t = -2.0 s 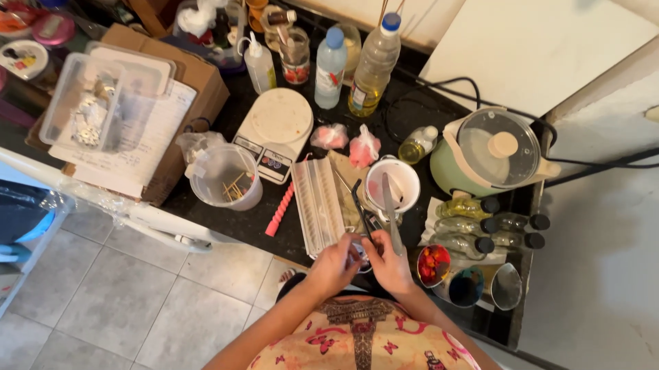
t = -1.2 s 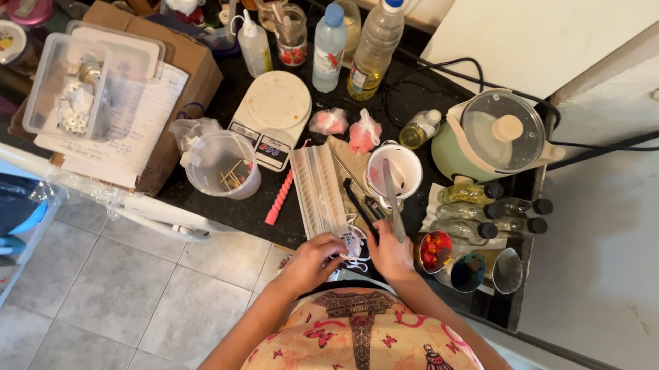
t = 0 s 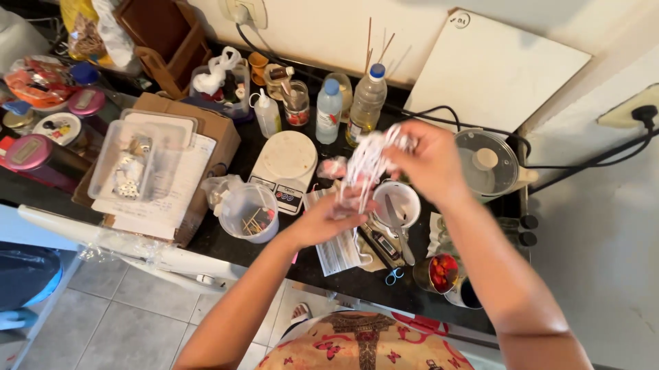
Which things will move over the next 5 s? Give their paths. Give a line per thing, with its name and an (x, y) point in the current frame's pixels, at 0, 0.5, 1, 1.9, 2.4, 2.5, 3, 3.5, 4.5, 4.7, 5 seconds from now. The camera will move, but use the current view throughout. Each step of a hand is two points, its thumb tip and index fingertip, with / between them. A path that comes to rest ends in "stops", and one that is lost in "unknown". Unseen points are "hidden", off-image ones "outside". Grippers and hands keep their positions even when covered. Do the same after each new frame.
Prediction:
white wick string bundle: (373, 156) (417, 45) (394, 93) (362, 140) (353, 142) (354, 140) (338, 180) (332, 196) (331, 168) (336, 160) (328, 166)
left hand: (366, 222)/(376, 198) (375, 229)/(385, 223) (331, 158)/(345, 160) (323, 155)/(323, 147) (377, 185)/(359, 167) (367, 180)/(363, 173) (341, 165)/(352, 171) (337, 162)/(343, 175) (300, 123)/(313, 133) (304, 136)/(298, 122) (340, 141)/(331, 110)
right hand: (386, 153)/(393, 141) (434, 31)/(437, 15) (411, 86)/(403, 77) (370, 133)/(370, 123) (361, 135)/(362, 129) (359, 137)/(361, 129) (360, 147)/(360, 126) (360, 182)/(348, 173) (360, 143)/(353, 147) (347, 110)/(341, 113) (340, 54)/(336, 61)

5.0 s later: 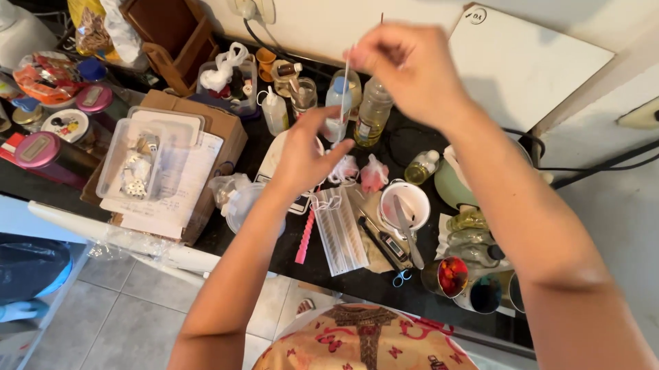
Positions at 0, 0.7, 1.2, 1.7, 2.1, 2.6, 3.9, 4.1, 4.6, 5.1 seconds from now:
white wick string bundle: (338, 170) (337, 166) (325, 155) (323, 153) (325, 155) (324, 154) (323, 166) (317, 170) (318, 156) (346, 179)
translucent silicone candle mold: (339, 231) (339, 231) (343, 229) (341, 222) (340, 226) (343, 243) (339, 251) (339, 244) (332, 210) (324, 203)
left hand: (349, 142)/(340, 110) (323, 157)/(321, 145) (334, 212)/(332, 206) (329, 223)/(316, 211) (331, 239)/(318, 238) (326, 253)/(326, 246) (330, 245)/(332, 230) (327, 234)/(330, 221) (319, 205)/(314, 201) (300, 188)/(324, 186)
right hand: (352, 54)/(348, 61) (375, 211)/(371, 216) (366, 195)/(361, 196) (363, 248)/(363, 250) (365, 257)/(365, 260) (371, 250)/(364, 253) (376, 183)/(371, 188) (367, 206)/(360, 207) (368, 269)/(372, 271) (364, 269)/(368, 275)

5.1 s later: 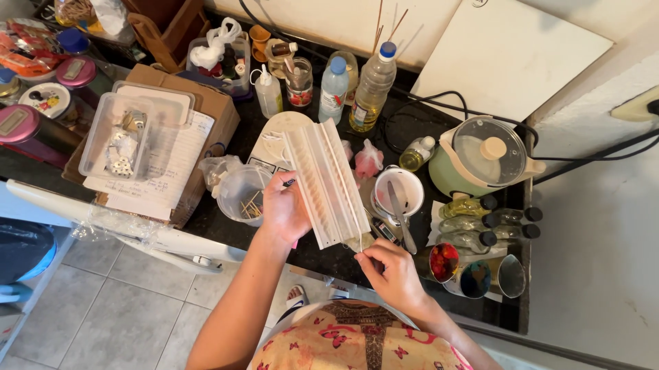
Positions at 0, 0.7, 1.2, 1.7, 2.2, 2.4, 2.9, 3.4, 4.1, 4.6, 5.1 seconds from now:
white wick string bundle: (343, 164) (303, 164) (315, 177) (315, 176) (314, 181) (321, 173) (331, 185) (333, 181) (317, 175) (331, 193) (327, 191)
translucent silicone candle mold: (325, 184) (330, 184) (344, 195) (343, 194) (342, 192) (346, 190) (354, 197) (350, 191) (333, 199) (354, 216) (349, 212)
left hand: (296, 173)/(320, 171) (318, 170)/(333, 161) (352, 198)/(350, 182) (346, 198)/(342, 188) (348, 198)/(345, 188) (352, 198)/(348, 186) (357, 210)/(354, 195) (358, 202)/(350, 191) (348, 204)/(340, 191) (360, 226)/(354, 215) (355, 217)/(348, 205)
right hand: (359, 255)/(363, 261) (351, 264)/(354, 267) (354, 271)/(355, 257) (356, 210)/(350, 210) (366, 199)/(375, 180) (364, 209)/(372, 189) (351, 205)/(359, 192) (357, 198)/(362, 182) (437, 179)/(435, 168) (403, 176)/(402, 168) (329, 137)/(330, 136)

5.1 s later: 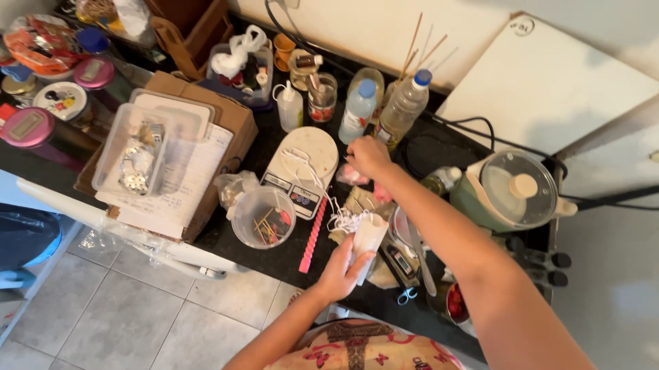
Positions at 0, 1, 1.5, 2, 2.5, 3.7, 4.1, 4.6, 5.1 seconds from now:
white wick string bundle: (345, 220) (343, 216) (341, 217) (339, 218) (344, 217) (347, 221) (339, 217) (324, 182) (340, 178)
translucent silicone candle mold: (367, 245) (362, 241) (357, 239) (355, 240) (361, 242) (367, 244) (354, 250) (351, 244) (348, 243)
black binder clip: hidden (386, 189) (374, 180) (387, 185) (401, 191) (381, 212) (360, 193) (347, 174) (352, 177)
left hand: (373, 251)/(366, 236) (370, 249)/(363, 233) (365, 247)/(359, 234) (363, 248)/(356, 236) (367, 251)/(360, 231) (369, 258)/(365, 237) (367, 252)/(361, 227) (331, 218)/(361, 215) (327, 212)/(349, 205)
right hand: (348, 157)/(349, 156) (390, 180)/(379, 172) (385, 165)/(373, 174) (381, 183)/(383, 170) (407, 175)/(388, 174) (375, 226)/(366, 206) (410, 186)/(415, 142) (380, 261)/(383, 247) (366, 261)/(370, 243)

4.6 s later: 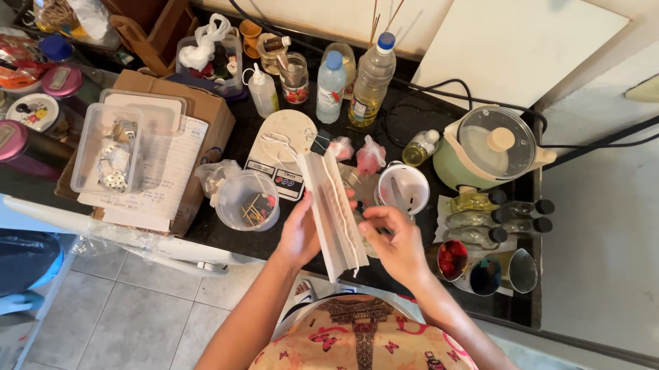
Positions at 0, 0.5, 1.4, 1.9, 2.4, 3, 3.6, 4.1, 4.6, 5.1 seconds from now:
white wick string bundle: (299, 156) (314, 151) (315, 198) (334, 188) (337, 188) (340, 191) (335, 192) (353, 190) (360, 189) (355, 180)
translucent silicone candle mold: (333, 214) (331, 213) (345, 208) (353, 223) (350, 227) (347, 227) (355, 224) (367, 223) (375, 225) (365, 217)
black binder clip: (320, 145) (327, 148) (341, 180) (357, 213) (357, 209) (360, 204) (360, 194) (370, 194) (376, 198) (372, 186)
left hand: (309, 190)/(340, 184) (305, 184)/(329, 178) (361, 220)/(345, 190) (366, 234)/(355, 208) (365, 240)/(353, 208) (366, 242)/(355, 205) (371, 231)/(360, 202) (378, 230)/(366, 204) (390, 234)/(376, 206) (385, 220)/(371, 192)
right hand: (362, 226)/(364, 212) (350, 229)/(352, 211) (344, 234)/(347, 219) (352, 238)/(364, 213) (369, 231)/(374, 216) (372, 214)/(376, 218) (388, 206)/(391, 208) (390, 189)/(401, 186) (404, 202)/(399, 200) (392, 190)/(396, 195)

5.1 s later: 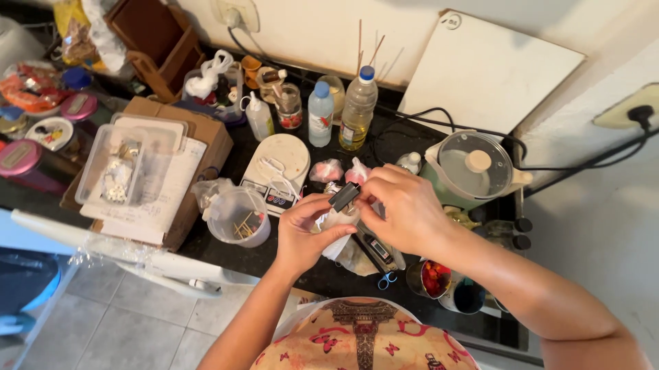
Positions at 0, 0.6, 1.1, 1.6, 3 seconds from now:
white wick string bundle: (329, 191) (324, 194) (320, 190) (323, 198) (287, 196)
black binder clip: (344, 196) (339, 199) (334, 199) (330, 218) (332, 202)
left hand: (357, 229)/(344, 202) (350, 234)/(338, 207) (346, 237)/(335, 207) (341, 248)/(340, 225) (337, 238)/(337, 214)
right hand: (362, 200)/(365, 204) (379, 204)/(383, 206) (367, 210)/(354, 202) (343, 246)/(347, 225) (343, 231)/(344, 220)

